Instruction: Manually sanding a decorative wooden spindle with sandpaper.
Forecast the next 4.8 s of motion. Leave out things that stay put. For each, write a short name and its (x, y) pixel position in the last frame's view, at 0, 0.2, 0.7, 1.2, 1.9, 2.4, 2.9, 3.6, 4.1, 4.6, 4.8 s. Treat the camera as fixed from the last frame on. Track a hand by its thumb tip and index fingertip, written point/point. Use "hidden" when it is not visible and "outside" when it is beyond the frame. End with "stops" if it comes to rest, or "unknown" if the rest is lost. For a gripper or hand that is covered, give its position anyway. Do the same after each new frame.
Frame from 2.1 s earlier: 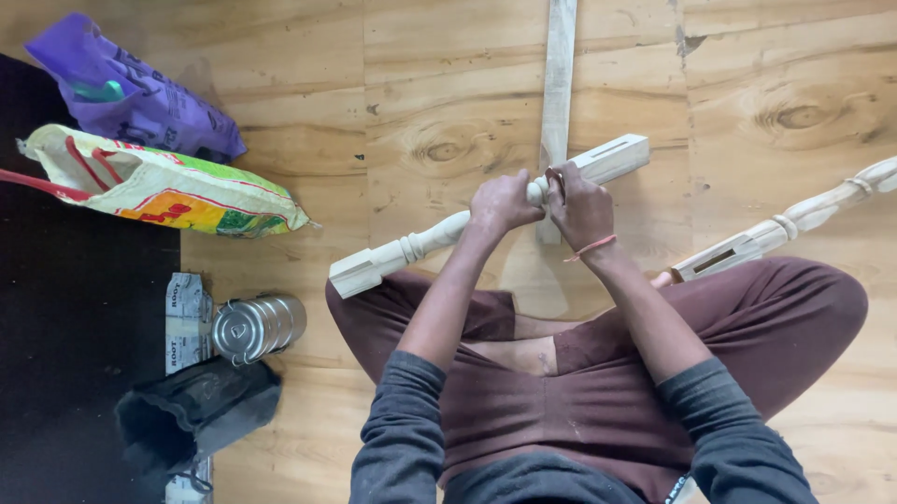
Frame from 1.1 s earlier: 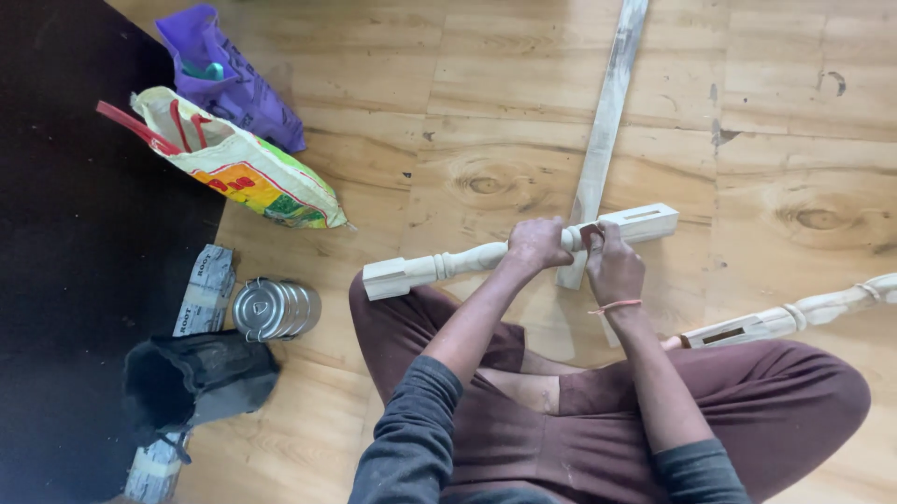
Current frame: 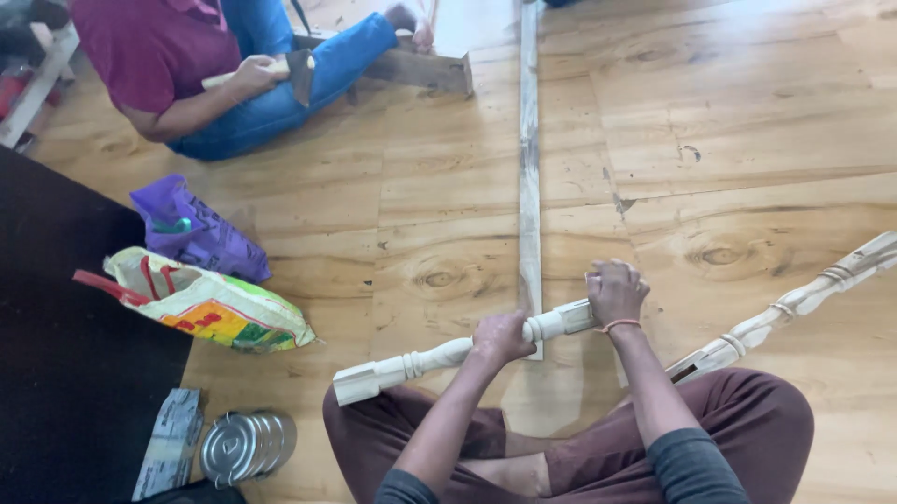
pale turned wooden spindle: (484, 343) (482, 344) (482, 343) (481, 349) (478, 358) (477, 352) (485, 356) (489, 357) (498, 385) (488, 398) (476, 394)
left hand: (530, 347)/(521, 324) (534, 348)/(525, 337) (530, 351)/(523, 337) (530, 352)/(524, 336) (536, 354)/(531, 340) (533, 356)/(525, 339) (535, 359)/(526, 341) (536, 360)/(522, 354) (553, 379)/(529, 356) stops
right hand: (593, 279)/(599, 271) (572, 285)/(574, 277) (577, 287)/(586, 267) (594, 279)/(611, 259) (554, 307)/(560, 275) (575, 285)/(589, 263) (593, 284)/(609, 260) (608, 277)/(620, 274) (603, 278)/(611, 290) (594, 286)/(603, 296) (567, 290)/(575, 298)

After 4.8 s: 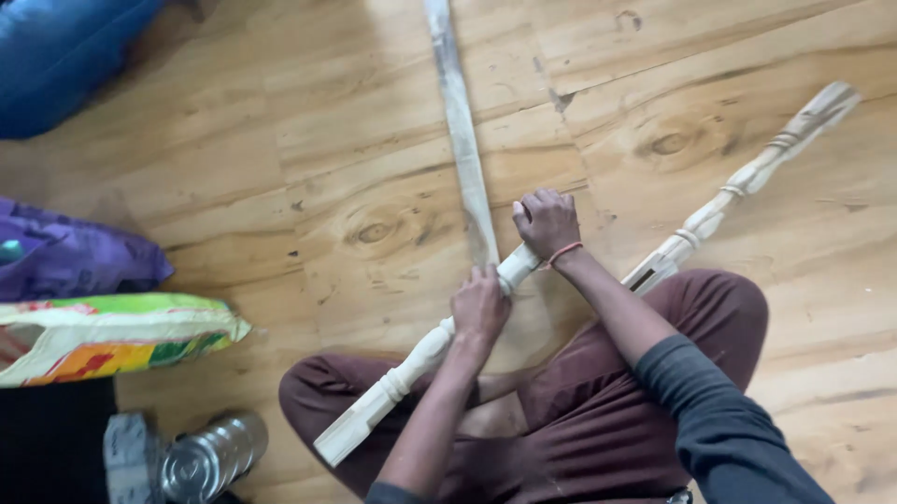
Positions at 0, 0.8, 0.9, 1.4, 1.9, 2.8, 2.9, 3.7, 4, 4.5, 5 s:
pale turned wooden spindle: (443, 336) (449, 348) (457, 335) (457, 339) (456, 334) (468, 317) (467, 316) (432, 340) (444, 332) stops
left hand: (511, 302)/(492, 280) (513, 303)/(496, 284) (513, 304)/(496, 285) (519, 305)/(502, 281) (537, 306)/(504, 242) (542, 302)/(514, 280) (534, 303)/(508, 276) (517, 302)/(491, 273) (520, 304)/(495, 280) (519, 308)/(493, 281) (519, 297)/(496, 275)
right hand: (519, 207)/(530, 213) (513, 213)/(523, 186) (530, 190)/(547, 165) (527, 208)/(541, 178) (519, 192)/(536, 166) (502, 210)/(514, 215) (499, 209)/(513, 215) (509, 203)/(522, 202) (530, 198)/(546, 184) (511, 225)/(522, 200) (521, 214)/(526, 193)

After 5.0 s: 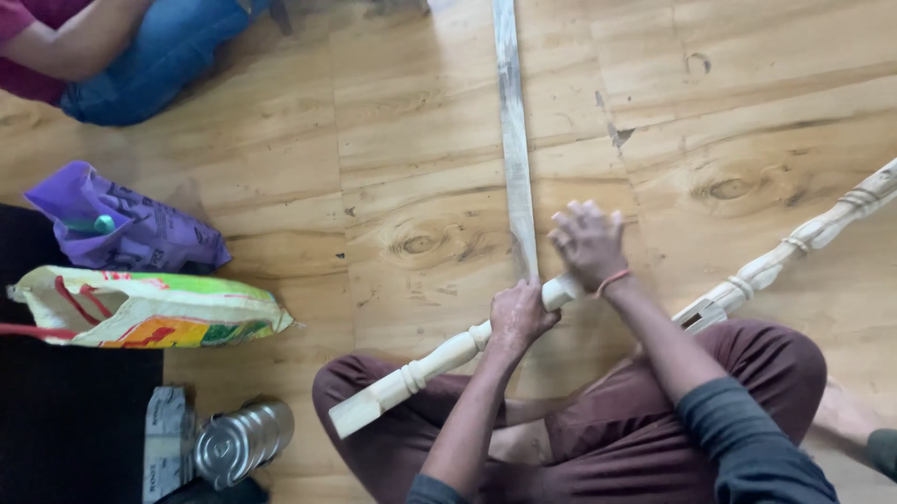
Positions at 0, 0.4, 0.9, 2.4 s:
right hand: (564, 227)/(570, 208) (570, 225)/(575, 207) (572, 217)/(591, 193) (602, 191)/(608, 187)

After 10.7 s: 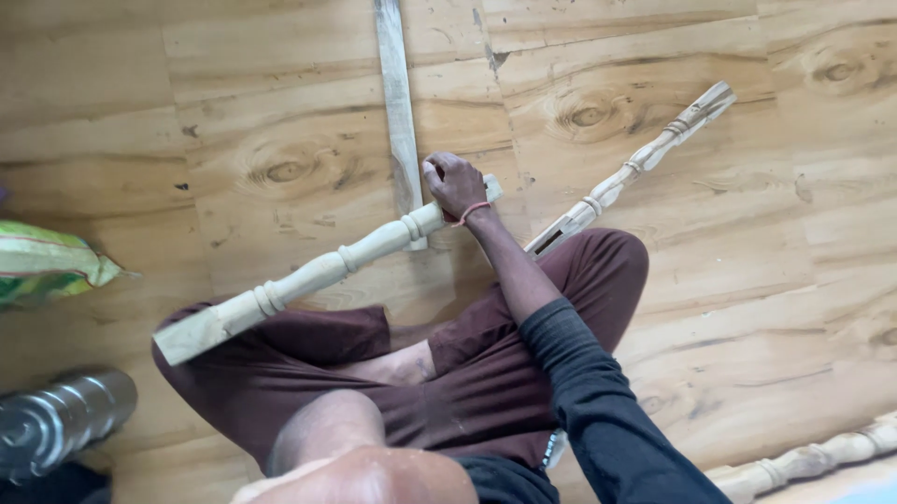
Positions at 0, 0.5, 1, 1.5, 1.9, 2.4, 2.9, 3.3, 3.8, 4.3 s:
small reddish sandpaper piece: hidden hidden (431, 237) (405, 224) (390, 225) (409, 229) (420, 217) (428, 208) (424, 216) (478, 193)
left hand: (467, 453)/(432, 441) (365, 311)/(338, 282) (276, 298)/(256, 286) (279, 302)/(262, 286) (300, 311)/(278, 264) (360, 277)/(345, 255) (364, 279)/(346, 258) (363, 274)/(343, 254) (395, 253)/(397, 212) (403, 250)/(406, 216)
right hand: (427, 162)/(429, 165) (419, 161)/(420, 161) (394, 177)/(404, 147) (395, 186)/(399, 163) (370, 191)/(391, 196) (406, 239)/(403, 212) (402, 252)/(391, 227) (436, 226)/(428, 197) (446, 238)/(435, 201) (474, 220)/(470, 183)

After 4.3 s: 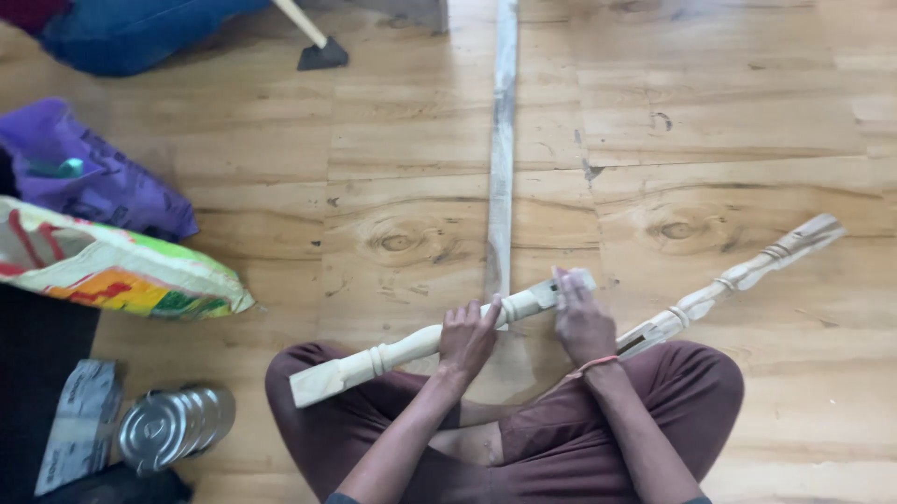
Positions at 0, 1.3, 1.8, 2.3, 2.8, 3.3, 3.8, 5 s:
pale turned wooden spindle: (444, 335) (459, 315) (473, 307) (469, 304) (460, 311) (459, 312) (445, 314) (447, 315)
small reddish sandpaper piece: (565, 284) (546, 275) (570, 266) (568, 262) (545, 271) (536, 277) (574, 259) (585, 261)
left hand: (487, 326)/(496, 295) (498, 318)/(488, 293) stops
right hand: (559, 308)/(558, 274) (547, 298)/(550, 273) (564, 293)/(563, 258) (561, 293)/(553, 262) (558, 294)/(545, 268) (551, 295)/(540, 269) (565, 282)/(556, 260) (584, 288)/(593, 251)

